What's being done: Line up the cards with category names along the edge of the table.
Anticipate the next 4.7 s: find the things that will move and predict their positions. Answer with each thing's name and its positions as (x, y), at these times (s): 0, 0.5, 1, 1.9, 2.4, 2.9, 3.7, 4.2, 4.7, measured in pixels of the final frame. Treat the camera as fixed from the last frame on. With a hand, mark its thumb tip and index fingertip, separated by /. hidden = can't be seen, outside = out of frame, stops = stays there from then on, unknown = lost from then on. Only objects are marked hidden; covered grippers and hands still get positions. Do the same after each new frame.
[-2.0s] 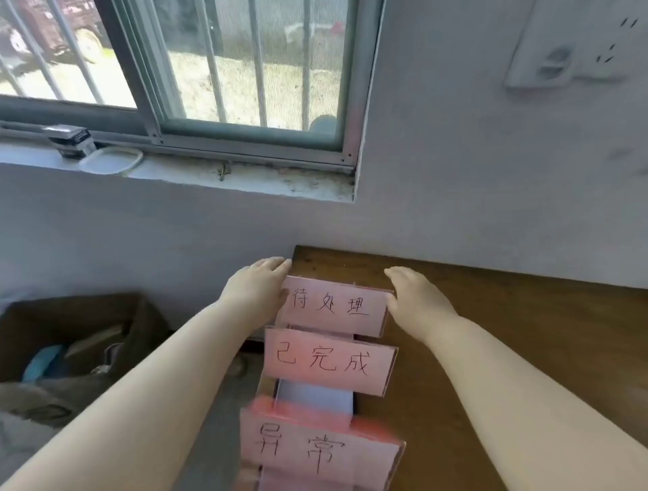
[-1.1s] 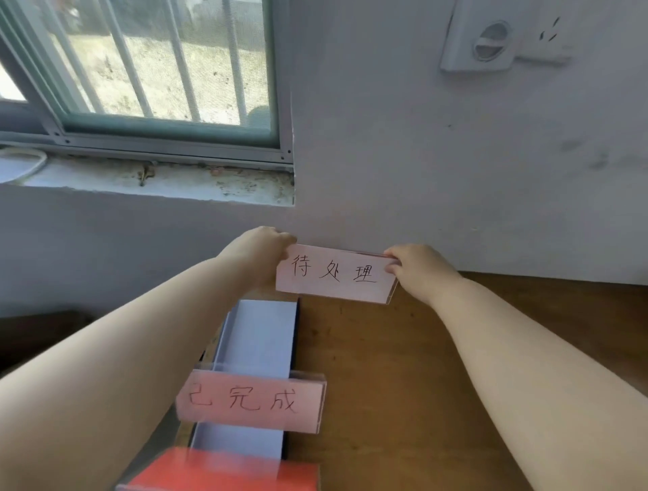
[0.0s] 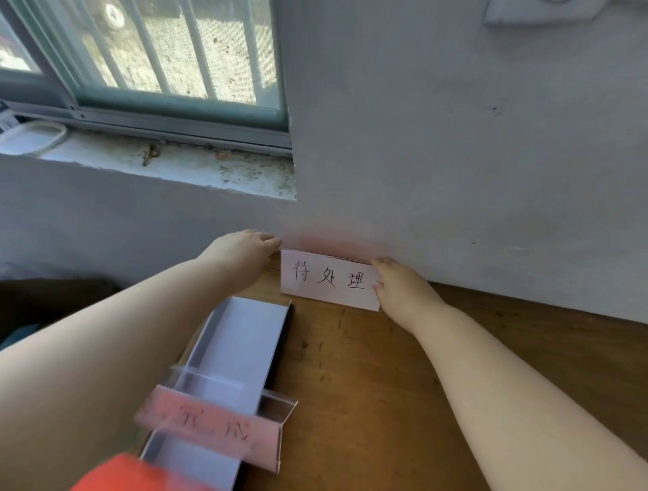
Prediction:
pink card 已完成: (211, 427) (211, 427) (214, 413) (467, 316) (446, 302) (460, 305) stops
pink card 异常: (132, 481) (132, 481) (132, 481) (132, 481) (132, 481) (132, 481) (132, 481) outside outside
left hand: (258, 249)/(279, 231) (144, 324)/(197, 300) (124, 376)/(162, 361) (407, 272)/(414, 274) (396, 268)/(402, 268) (389, 276)/(398, 263) outside/(109, 471) outside/(100, 460) outside/(240, 454)
right hand: (378, 279)/(374, 255) (285, 354)/(290, 326) (270, 427)/(265, 404) (551, 314)/(538, 302) (515, 295)/(500, 286) (523, 312)/(513, 282) outside outside outside

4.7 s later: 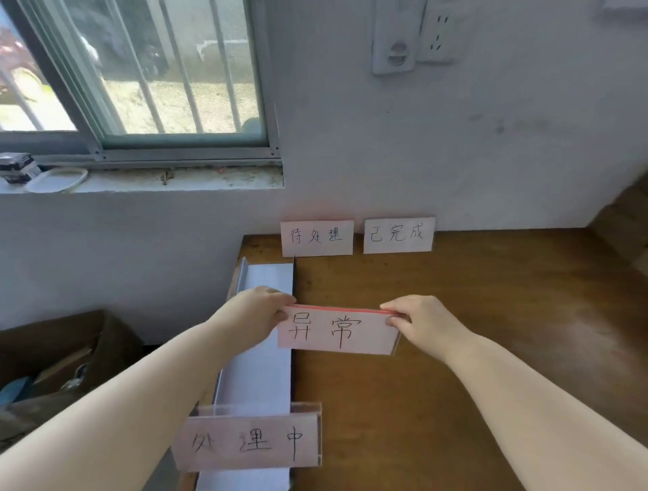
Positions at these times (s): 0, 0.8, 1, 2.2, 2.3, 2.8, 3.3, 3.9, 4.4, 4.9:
pink card 异常: (338, 330) (513, 240) (500, 228) (483, 234) stops
pink card 处理中: (248, 441) (248, 441) (248, 441) (248, 441) (248, 441) (248, 441) (256, 432) (413, 350) (560, 266) (565, 227)
left hand: (289, 304)/(299, 295) (477, 223)/(473, 219) (465, 211)/(464, 209) (451, 237)/(446, 225) (443, 245)/(438, 231) (294, 358)/(294, 322) (203, 429)/(208, 405) (383, 328)/(384, 313) (546, 239)/(540, 233) (536, 207)/(542, 210)
right hand: (388, 318)/(380, 304) (554, 223)/(543, 219) (536, 212)/(526, 211) (509, 225)/(493, 214) (494, 232)/(478, 221) (328, 365)/(313, 340) (299, 417)/(292, 395) (475, 332)/(458, 322) (620, 245)/(602, 238) (621, 204)/(607, 210)

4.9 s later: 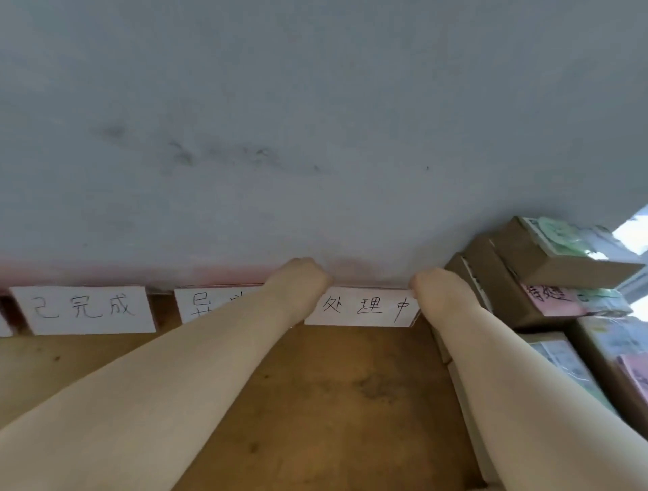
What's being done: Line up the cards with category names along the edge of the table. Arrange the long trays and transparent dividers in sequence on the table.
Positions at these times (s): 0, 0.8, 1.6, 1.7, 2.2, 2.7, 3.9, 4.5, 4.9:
left hand: (301, 282)/(318, 285) (267, 277)/(280, 252) (218, 391)/(226, 344) (192, 441)/(199, 389) outside outside outside outside outside
right hand: (429, 288)/(417, 289) (377, 293)/(364, 275) (261, 395)/(278, 348) (234, 435)/(261, 377) outside outside unknown

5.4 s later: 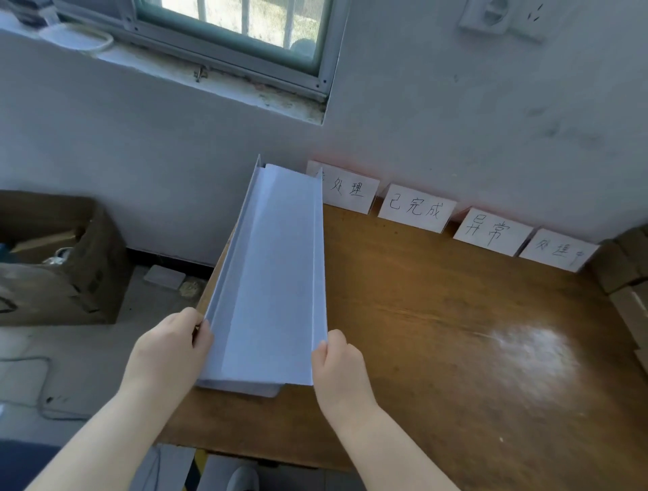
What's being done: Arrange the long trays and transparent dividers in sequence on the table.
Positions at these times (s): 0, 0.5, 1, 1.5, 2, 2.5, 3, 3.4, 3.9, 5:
white L-shaped divider tray: (285, 265) (396, 282) (548, 359) (541, 371) (525, 359) (513, 356) (561, 362) (597, 366) (616, 366) (623, 366)
white L-shaped divider tray: (241, 265) (327, 270) (465, 329) (483, 356) (467, 342) (464, 339) (517, 350) (559, 357) (572, 354) (582, 353)
left hand: (200, 332)/(195, 342) (292, 328)/(293, 340) (448, 383)/(454, 397) (471, 404)/(475, 417) (452, 412)/(459, 391) (494, 407)/(490, 368) (555, 419)/(547, 377) (605, 423)/(591, 382) (614, 418)/(602, 380) (619, 422)/(608, 383)
right hand: (319, 338)/(319, 356) (439, 363)/(437, 381) (608, 451)/(619, 475) (605, 453)/(597, 457) (547, 435)/(549, 405) (514, 399)/(520, 371) (569, 404)/(571, 376) (613, 407)/(609, 379) (628, 404)/(627, 381) (629, 400)/(630, 378)

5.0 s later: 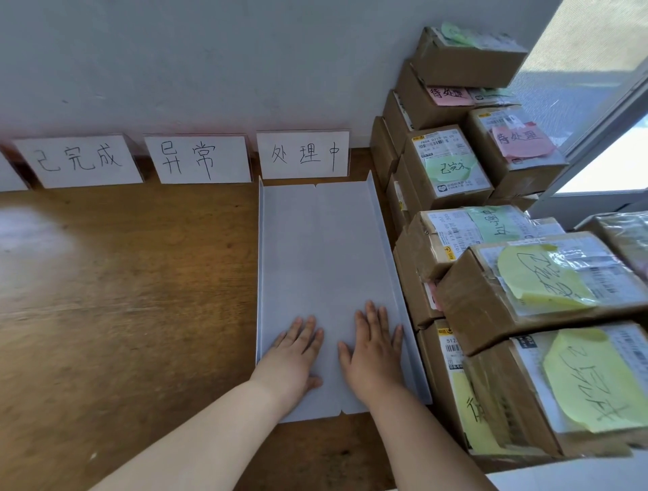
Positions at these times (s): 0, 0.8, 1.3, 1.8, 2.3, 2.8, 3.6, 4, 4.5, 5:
white L-shaped divider tray: (364, 286) (360, 272) stops
white L-shaped divider tray: (293, 290) (310, 285) stops
left hand: (322, 369)/(322, 319) (323, 368)/(323, 318) (321, 347)/(321, 307) (181, 338)/(180, 289) outside outside outside outside outside outside
right hand: (341, 335)/(361, 302) (343, 335)/(362, 301) (326, 338)/(342, 303) (183, 334)/(204, 286) outside outside outside outside outside outside

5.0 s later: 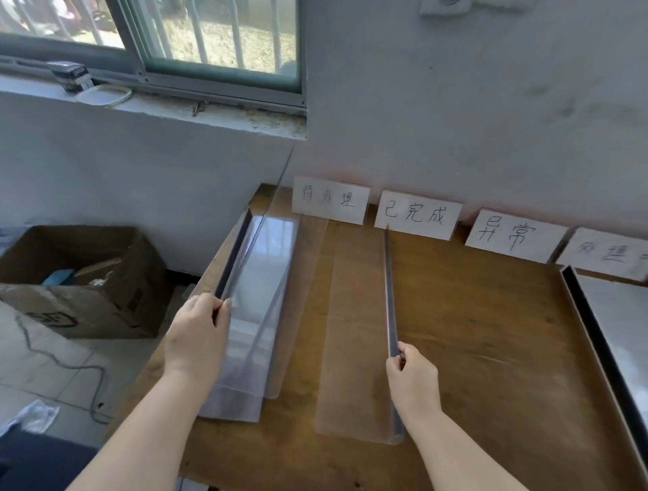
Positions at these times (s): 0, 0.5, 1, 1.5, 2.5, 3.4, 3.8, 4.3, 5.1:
transparent divider with black strip: (362, 329) (474, 354) (523, 363) (526, 361) (568, 377) stops
transparent divider with black strip: (266, 294) (420, 337) (470, 344) (477, 347) (477, 347) (526, 368) (538, 371) (543, 374) (526, 369)
left hand: (226, 302)/(222, 313) (381, 348)/(383, 366) (477, 385)/(479, 359) (554, 434)/(543, 391) (598, 459)/(590, 411) (535, 429)/(519, 388) (544, 437)/(532, 394) (546, 434)/(534, 390) (308, 334)/(308, 301)
right hand: (396, 354)/(399, 339) (518, 392)/(518, 377) (581, 411)/(573, 381) outside outside (632, 418)/(629, 384) (631, 420)/(626, 385) (624, 421)/(621, 385) (378, 351)/(377, 323)

